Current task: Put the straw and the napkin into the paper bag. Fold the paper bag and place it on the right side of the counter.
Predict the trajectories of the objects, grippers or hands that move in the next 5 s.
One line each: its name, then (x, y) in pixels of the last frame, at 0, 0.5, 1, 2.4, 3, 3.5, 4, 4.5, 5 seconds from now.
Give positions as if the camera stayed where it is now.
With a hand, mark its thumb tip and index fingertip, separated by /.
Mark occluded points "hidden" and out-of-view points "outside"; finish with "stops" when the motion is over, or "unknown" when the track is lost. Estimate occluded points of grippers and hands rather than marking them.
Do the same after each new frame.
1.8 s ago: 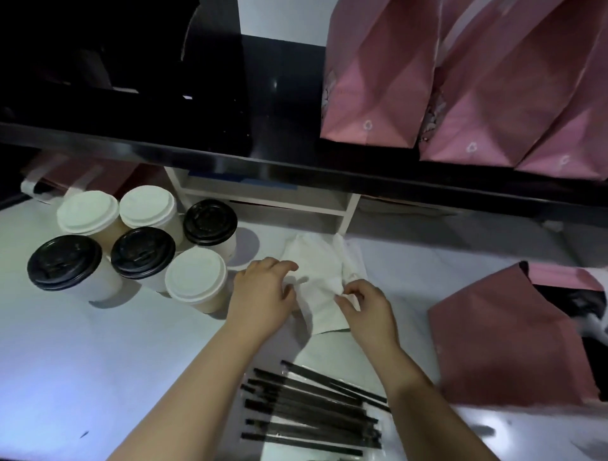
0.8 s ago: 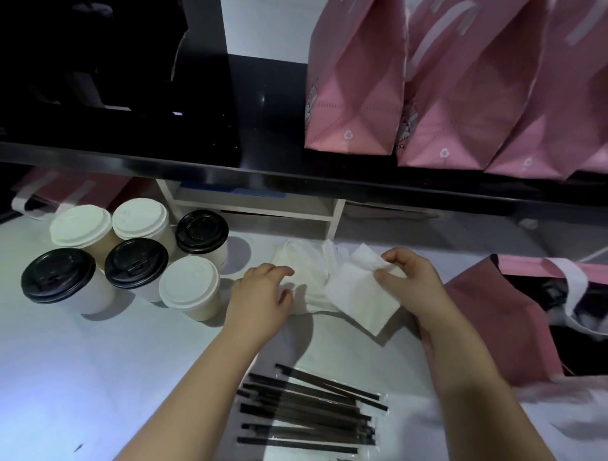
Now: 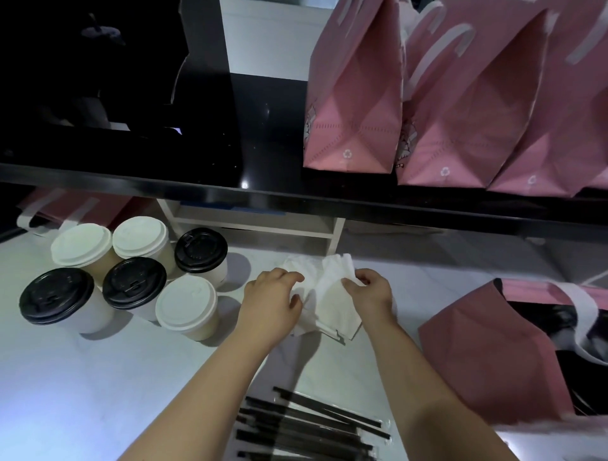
white paper napkin: (339, 302) (360, 242) outside hidden hidden hidden hidden hidden hidden
pink cat-print bag with white handles: (527, 361) (527, 361) (527, 361) (515, 358) (500, 360) (485, 346) (490, 355) (487, 355) (486, 353)
left hand: (295, 293)/(301, 274) (314, 256)/(325, 230) (550, 309)/(550, 280) (599, 426)/(533, 367) (554, 392)/(547, 367) (515, 346)/(515, 346) (516, 350)/(509, 344) (503, 336)/(514, 326) (499, 325)/(507, 310)
right hand: (346, 279)/(350, 277) (372, 229)/(369, 218) outside outside outside outside outside outside outside

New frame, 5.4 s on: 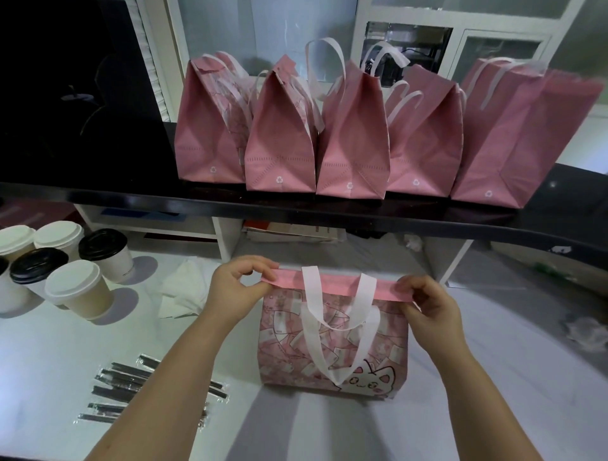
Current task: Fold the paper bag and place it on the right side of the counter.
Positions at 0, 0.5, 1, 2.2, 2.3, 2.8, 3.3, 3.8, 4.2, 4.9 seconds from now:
pink cat-print bag with white handles: (334, 333) (336, 333) (336, 334) (338, 336) (338, 337) (339, 327) (334, 322) (334, 305) (331, 298) (337, 299)
left hand: (275, 283)/(277, 277) (275, 292)/(275, 293) (290, 284)/(293, 280) (294, 289)/(292, 279) (286, 294)/(288, 280) (273, 286)/(265, 266) (289, 307)/(291, 294) (276, 312)/(276, 290) (281, 310)/(283, 279) (276, 317)/(275, 315)
right hand: (403, 308)/(398, 294) (405, 302)/(404, 296) (397, 291)/(399, 290) (385, 299)/(376, 288) (396, 300)/(386, 291) (406, 289)/(414, 289) (404, 307)/(390, 311) (383, 349)/(387, 330) (377, 334)/(382, 311) (375, 346)/(377, 338)

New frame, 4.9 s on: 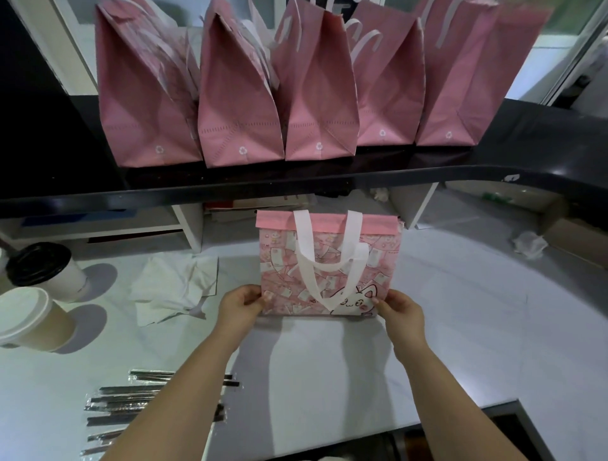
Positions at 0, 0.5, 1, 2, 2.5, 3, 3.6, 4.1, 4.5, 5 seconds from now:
pink cat-print bag with white handles: (328, 264) (330, 255) (393, 267) hidden hidden hidden hidden hidden hidden hidden
left hand: (271, 296)/(270, 294) (268, 301)/(267, 292) (316, 291)/(320, 275) unknown
right hand: (371, 300)/(372, 292) (383, 303)/(383, 298) (445, 341)/(456, 329) unknown

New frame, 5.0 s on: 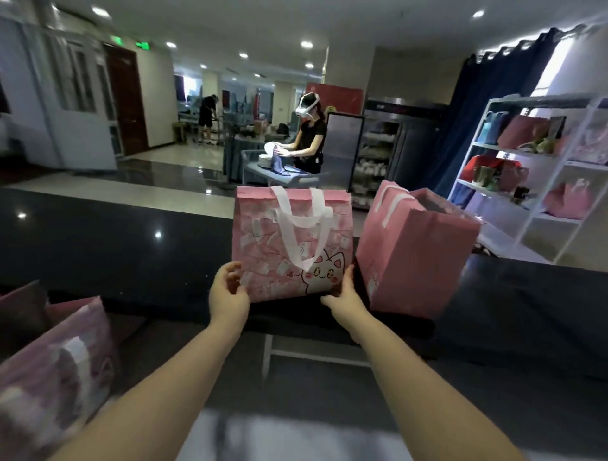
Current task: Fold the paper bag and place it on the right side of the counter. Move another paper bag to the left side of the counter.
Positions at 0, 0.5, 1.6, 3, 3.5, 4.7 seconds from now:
pink cat-print bag with white handles: (293, 243) (303, 250) (326, 248) (336, 246) stops
pink cat-print bag with white handles: (416, 251) (416, 251) (416, 251) (416, 251) (421, 255) outside
left hand: (245, 281)/(243, 265) (275, 280)/(252, 256) (291, 294)/(296, 284) (378, 245)/(379, 230) (409, 253)/(406, 248) outside
right hand: (320, 297)/(349, 264) (319, 283)/(335, 262) (347, 295)/(347, 287) (440, 261)/(443, 248) (454, 268)/(455, 263) outside

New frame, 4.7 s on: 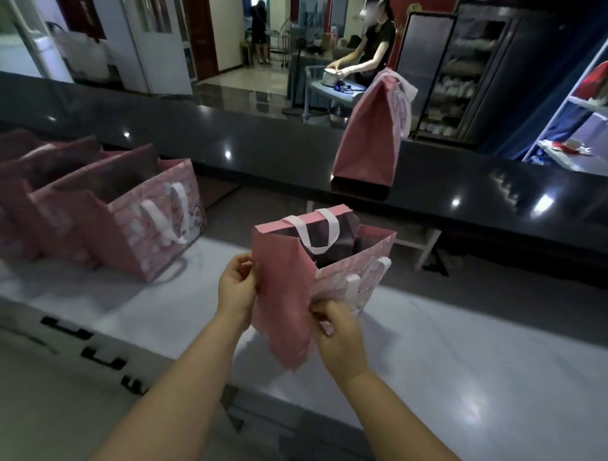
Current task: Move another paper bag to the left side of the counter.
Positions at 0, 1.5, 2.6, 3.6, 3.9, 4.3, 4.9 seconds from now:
pink cat-print bag with white handles: (318, 283) (322, 317) (319, 316) (320, 318) (314, 318) stops
left hand: (260, 264)/(259, 260) (256, 304)/(260, 295) (258, 290)/(259, 276) (254, 290)/(253, 279) (249, 294)/(251, 283) (237, 303)/(245, 293) (257, 298)/(242, 294)
right hand: (308, 315)/(309, 314) (368, 279)/(370, 280) (346, 277)/(317, 264) (367, 308)/(359, 284) (355, 278)/(359, 271) (354, 281)/(366, 264) (354, 281)/(360, 263)

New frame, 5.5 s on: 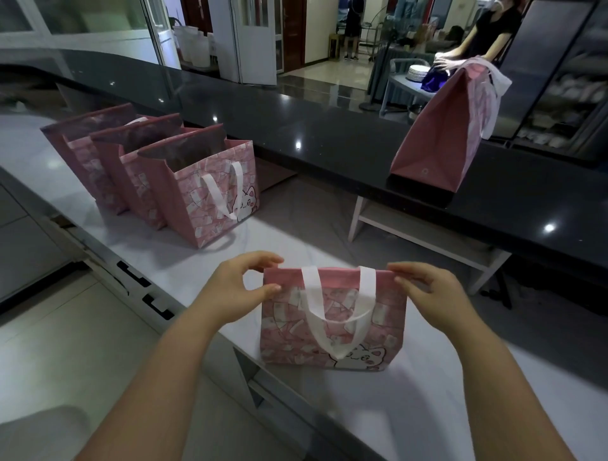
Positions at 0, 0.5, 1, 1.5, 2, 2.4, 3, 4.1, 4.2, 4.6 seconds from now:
pink cat-print bag with white handles: (333, 318) (334, 322) (331, 321) (331, 320) (337, 314) (385, 300) (406, 295) (592, 168) (566, 174) (537, 147)
left hand: (278, 285)/(281, 265) (312, 288)/(322, 289) (288, 274)/(294, 273) (270, 276)/(272, 271) (274, 301)/(265, 284) (354, 364)/(356, 330) (355, 328)/(368, 306) (529, 185)/(537, 158) (507, 195)/(517, 173) (488, 168)/(480, 166)
right hand: (395, 279)/(387, 268) (360, 288)/(350, 289) (386, 282)/(376, 279) (401, 285)/(394, 281) (396, 322)/(421, 305) (406, 335)/(426, 321) (405, 350)/(422, 337) outside (583, 215)/(603, 195) (550, 184)/(560, 179)

